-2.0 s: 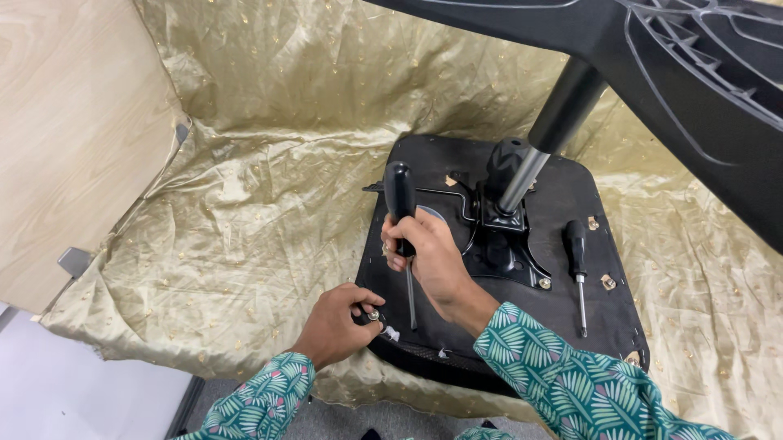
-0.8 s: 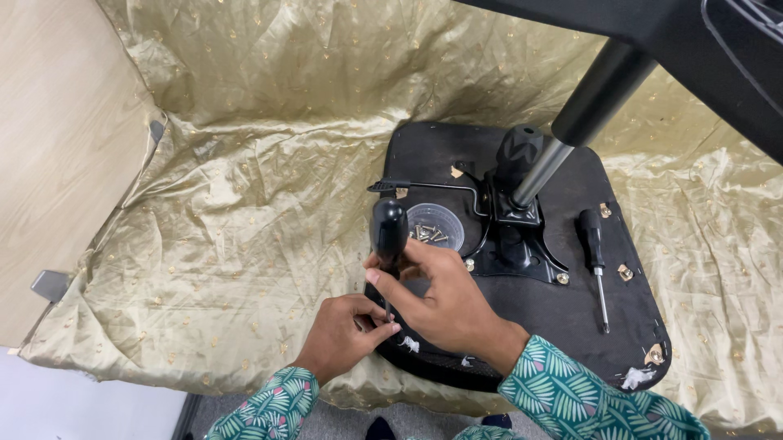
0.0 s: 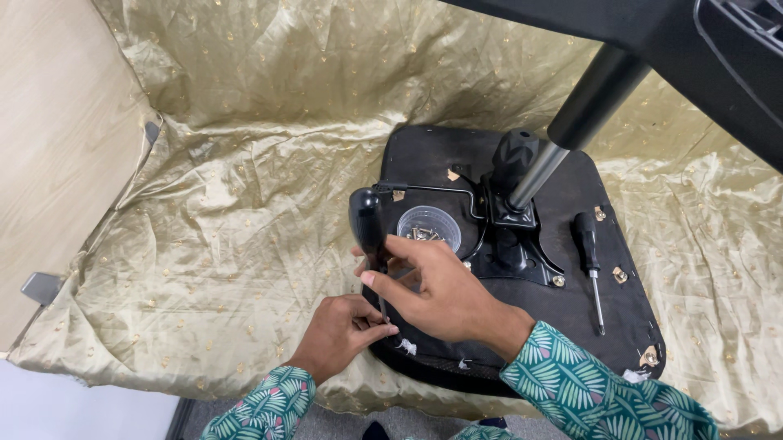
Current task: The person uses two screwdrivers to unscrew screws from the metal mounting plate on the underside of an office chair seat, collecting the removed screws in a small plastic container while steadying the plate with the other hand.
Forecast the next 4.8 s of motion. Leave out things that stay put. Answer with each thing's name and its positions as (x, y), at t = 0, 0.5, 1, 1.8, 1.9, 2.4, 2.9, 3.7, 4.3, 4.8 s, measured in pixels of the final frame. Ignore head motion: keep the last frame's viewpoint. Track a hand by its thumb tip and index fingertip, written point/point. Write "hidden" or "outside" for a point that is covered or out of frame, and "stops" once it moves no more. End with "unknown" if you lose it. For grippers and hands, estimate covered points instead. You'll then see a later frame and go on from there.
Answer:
black-handled flathead screwdriver: (374, 253) (386, 251) (390, 299) (393, 301) (399, 297) (467, 304) (475, 299) (520, 290) (513, 312) (513, 312)
black-handled Phillips screwdriver: (592, 271) (592, 271) (592, 271) (592, 271) (592, 271) (592, 271) (592, 271) (592, 271) (585, 265) (575, 268)
left hand: (394, 333)/(379, 326) (395, 332)/(382, 327) (385, 331)/(390, 321) (392, 329)/(378, 326) (394, 326)/(380, 326) (410, 310)/(404, 287) (439, 318)/(434, 293) (572, 311)/(569, 285) (640, 318)/(623, 301) (640, 321)/(617, 317)
right hand: (368, 278)/(357, 257) (364, 273)/(372, 255) (400, 322)/(404, 315) (398, 322)/(408, 317) (403, 317)/(417, 314) (446, 315)/(445, 294) (463, 308)/(462, 286) (579, 308)/(568, 288) (632, 292)/(626, 275) (624, 280)/(628, 265)

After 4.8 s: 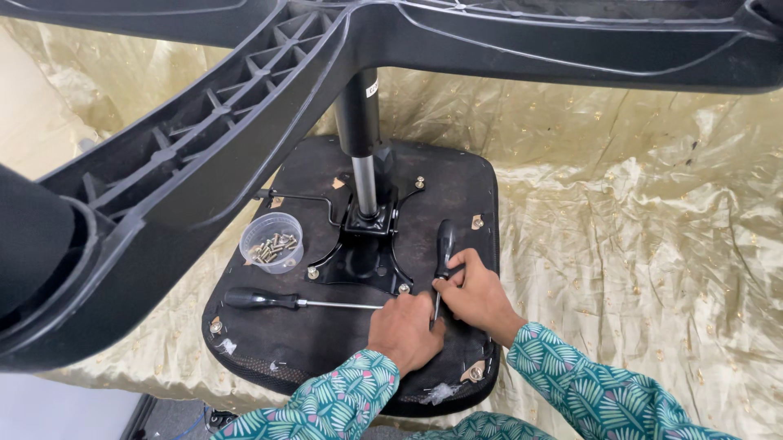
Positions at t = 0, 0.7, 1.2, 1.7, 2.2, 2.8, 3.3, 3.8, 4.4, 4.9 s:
black-handled Phillips screwdriver: (442, 271) (448, 265) (407, 274) (362, 283) (351, 267) (289, 279) (266, 284) (253, 290) (254, 305) (249, 307)
left hand: (440, 323)/(422, 319) (413, 310)/(407, 312) (335, 310)/(334, 305) (257, 334)/(255, 331) (240, 363)/(233, 305) (219, 343)/(215, 329) (218, 339)/(209, 332) (225, 340)/(223, 333) stops
right hand: (438, 283)/(454, 268) (442, 259)/(460, 261) (398, 266)/(413, 270) (327, 288)/(347, 280) (290, 279)/(312, 254) (205, 300)/(227, 262) (171, 311)/(195, 270) (158, 312)/(177, 277) (136, 318)/(164, 307) (135, 317)/(151, 303)

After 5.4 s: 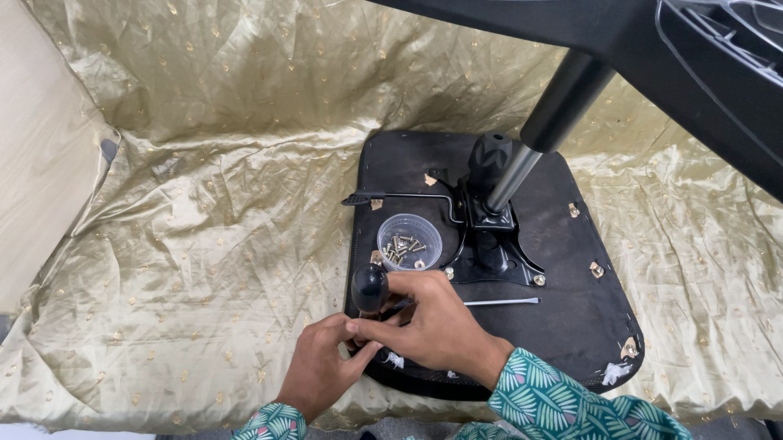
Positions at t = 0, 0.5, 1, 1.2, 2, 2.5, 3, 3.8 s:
black-handled Phillips screwdriver: (369, 302) (401, 282) (373, 323) (375, 324) (384, 267) (381, 288) (385, 292) (377, 287)
left hand: (377, 346)/(365, 338) (371, 349)/(372, 331) (374, 348)/(382, 337) (374, 348)/(379, 337) (373, 345)/(374, 338) (372, 349)/(371, 338) (372, 346)/(369, 333) (370, 346)/(364, 336)
right hand: (356, 327)/(364, 313) (382, 292)/(389, 294) (380, 347)/(388, 342) (382, 345)/(386, 339) (370, 275)/(364, 277) (362, 306)/(364, 291) (365, 310)/(363, 298) (345, 312)/(345, 281)

